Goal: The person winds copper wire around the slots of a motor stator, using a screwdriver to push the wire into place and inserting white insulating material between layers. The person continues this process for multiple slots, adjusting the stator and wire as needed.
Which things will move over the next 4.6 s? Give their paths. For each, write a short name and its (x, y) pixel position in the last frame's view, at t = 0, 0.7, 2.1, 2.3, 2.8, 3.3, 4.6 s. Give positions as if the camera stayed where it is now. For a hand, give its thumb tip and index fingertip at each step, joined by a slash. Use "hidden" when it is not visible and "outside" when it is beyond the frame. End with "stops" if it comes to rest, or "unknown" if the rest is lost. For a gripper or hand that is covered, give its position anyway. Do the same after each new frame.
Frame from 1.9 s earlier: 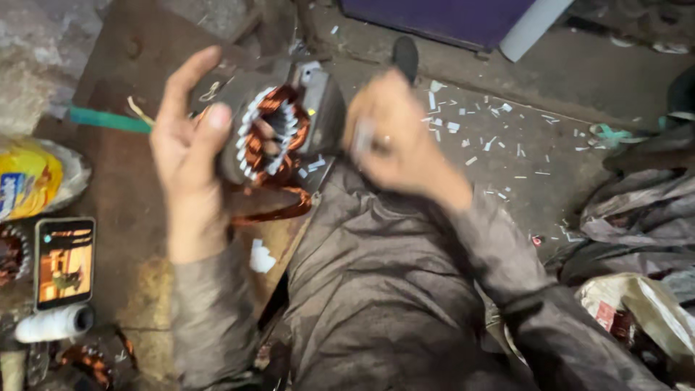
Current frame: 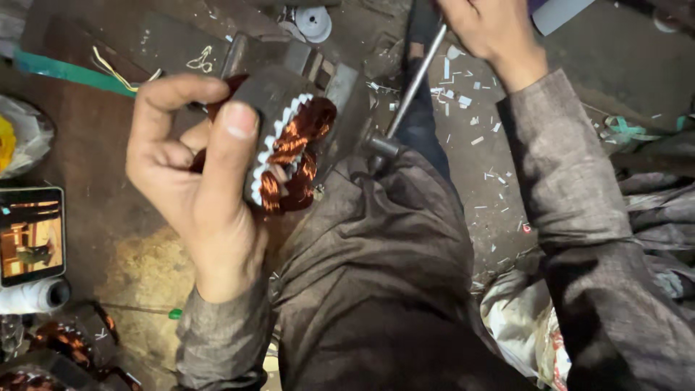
motor stator with copper windings: (277, 147) (277, 147) (277, 147) (277, 147) (233, 142) (231, 131) (237, 113)
metal vise handle: (417, 80) (381, 124) stops
green-handled screwdriver: (173, 314) (173, 314) (456, 194) (455, 180) (443, 204) (352, 163) (364, 209)
left hand: (243, 103)/(215, 90) (172, 177)/(152, 166) (246, 237)/(111, 156) (285, 194)/(205, 105) (278, 157)/(237, 113) (277, 133)/(199, 94) (259, 152)/(210, 149)
right hand: (416, 31)/(426, 47) (413, 102)/(411, 73) (490, 235)/(483, 208) (494, 222)/(481, 190) (492, 239)/(470, 216) (410, 214)/(369, 195) (415, 244)/(403, 216)

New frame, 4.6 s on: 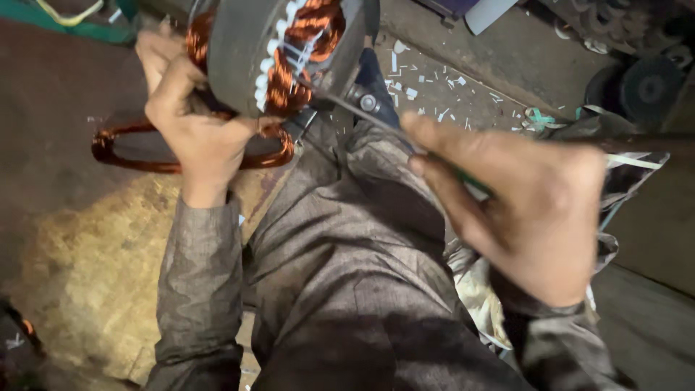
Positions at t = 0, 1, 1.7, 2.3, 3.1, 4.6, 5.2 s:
green-handled screwdriver: (407, 139) (123, 263) (164, 278) stops
oval copper wire coil: (192, 142) (192, 142) (148, 171) (150, 164) (438, 115) (375, 136) (376, 146)
left hand: (273, 100)/(218, 92) (154, 206)/(66, 186) (164, 196)/(131, 171) (67, 141)/(32, 156) (296, 290)/(333, 252) (299, 185)/(312, 221) (287, 175)/(294, 210)
right hand: (442, 181)/(439, 150) (236, 268)/(229, 255) (205, 196)/(196, 178) (202, 218)/(210, 211) (460, 147)/(432, 187) (397, 184)/(410, 159) (693, 163)/(687, 152)

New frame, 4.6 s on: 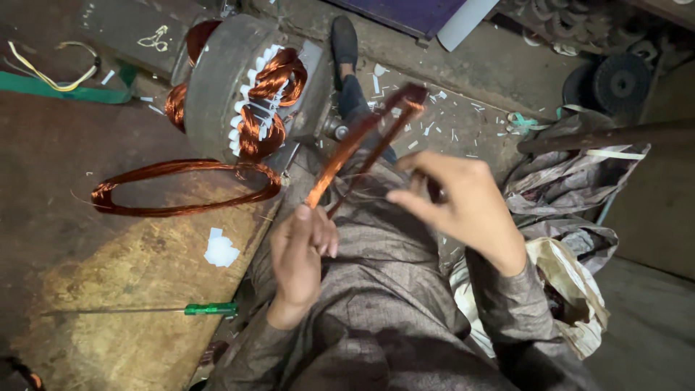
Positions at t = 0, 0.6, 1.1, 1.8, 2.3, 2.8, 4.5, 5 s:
motor stator with copper windings: (237, 89) (237, 89) (237, 89) (237, 89) (237, 89) (237, 89) (268, 104) (277, 111)
oval copper wire coil: (367, 154) (369, 163) (388, 175) (409, 210) (368, 205) (361, 201) (330, 129) (331, 140)
left hand: (299, 209)/(315, 242) (286, 200)/(296, 233) (302, 197)/(308, 232) (307, 221)/(316, 241) (300, 219)/(303, 255) (307, 216)/(312, 251) (254, 99)/(246, 73) (233, 95)/(239, 69)
right hand: (391, 199)/(402, 173) (683, 147)/(675, 137) (451, 202)/(456, 185) (359, 281)/(323, 223) (320, 132)/(323, 121) (312, 119)/(329, 106) (313, 139)/(333, 111) (331, 122)/(336, 116)

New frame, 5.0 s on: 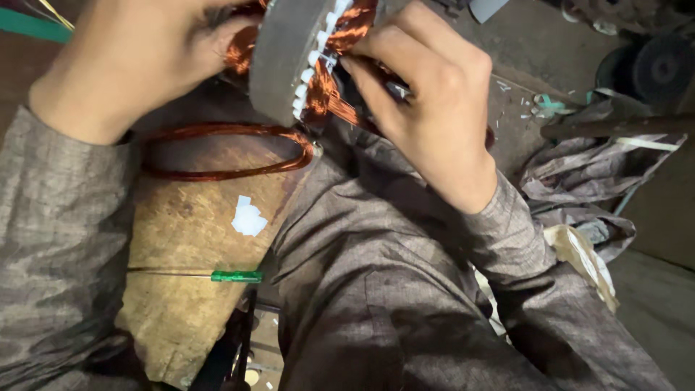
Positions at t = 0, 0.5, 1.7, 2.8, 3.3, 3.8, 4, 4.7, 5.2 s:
motor stator with copper windings: (295, 54) (288, 30) (288, 30) (281, 22) (275, 27) (279, 44) (281, 45) (296, 32) (296, 32)
oval copper wire coil: (350, 96) (406, 83) (406, 83) (348, 98) (343, 96) (352, 85) (356, 90) (402, 91) (402, 91)
small folded white insulation strip: hidden hidden (304, 201) (323, 33) (306, 47) hidden hidden hidden hidden
left hand: (246, 32)/outside (176, 93)/(153, 91) (304, 208)/(297, 201) (228, 10)/outside (233, 9)/outside (238, 66)/(241, 21) (225, 66)/(229, 27) (193, 114)/(186, 78) (209, 219)/(187, 203)
right hand: (360, 67)/(368, 59) (303, 169)/(311, 167) (314, 206)/(309, 192) (336, 48)/(345, 36) (327, 38)/(348, 25) (329, 91)/(334, 79) (329, 103)/(335, 89) (277, 182)/(276, 173) (280, 211)/(261, 205)

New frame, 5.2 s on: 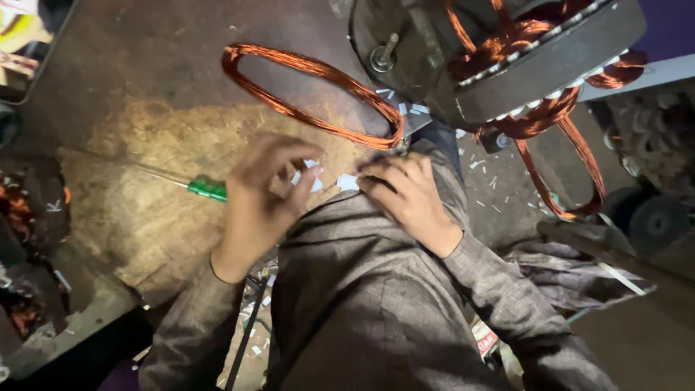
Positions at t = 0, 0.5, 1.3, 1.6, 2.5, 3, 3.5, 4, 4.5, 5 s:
motor stator with copper windings: (548, 63) (548, 63) (548, 63) (548, 63) (548, 63) (548, 63) (548, 63) (548, 63) (548, 63) (518, 76)
small folded white insulation strip: hidden (361, 175) (459, 217) (501, 242) hidden hidden (379, 184) (425, 202) (564, 149) (547, 123)
flat white insulation paper piece: (347, 181) (359, 144) stops
left hand: (321, 169)/(316, 145) (350, 186)/(344, 164) (446, 234)/(462, 202) (481, 231)/(482, 209) (386, 152)/(368, 152) (380, 140)/(360, 144) (388, 202)/(382, 175) (424, 212)/(424, 194) (468, 166)/(425, 78) (475, 160)/(475, 60)
right hand: (367, 194)/(357, 180) (366, 177)/(366, 163) (463, 218)/(469, 204) (517, 240)/(533, 223) (443, 156)/(448, 154) (444, 165)/(450, 166) (387, 193)/(390, 185) (427, 204)/(433, 192) (559, 174)/(587, 176) (544, 138)/(564, 128)

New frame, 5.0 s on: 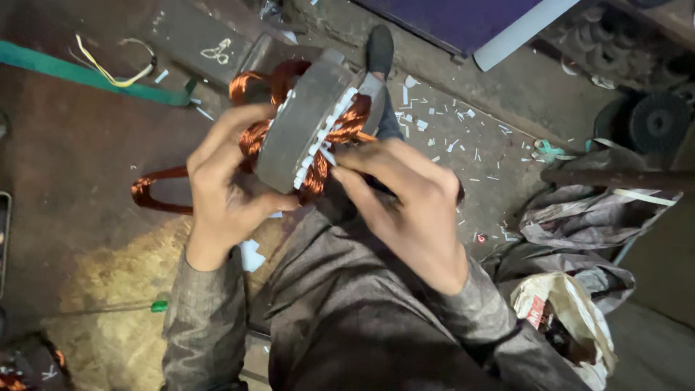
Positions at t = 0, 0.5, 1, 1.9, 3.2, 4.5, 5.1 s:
motor stator with copper windings: (306, 125) (305, 120) (304, 113) (310, 117) (303, 107) (332, 120) (344, 119)
oval copper wire coil: (367, 141) (367, 141) (404, 178) (403, 166) (373, 159) (383, 159) (388, 160)
left hand: (309, 204)/(274, 129) (308, 201)/(274, 127) (296, 116)/(302, 66) (298, 116)/(292, 90) (392, 247)/(376, 183) (313, 105)/(283, 97) (316, 108)/(314, 86)
right hand: (335, 167)/(343, 154) (345, 180)/(334, 154) (412, 250)/(421, 205) (409, 179)/(413, 173) (423, 217)/(413, 204) (376, 143)/(415, 131) (396, 126)/(407, 123)

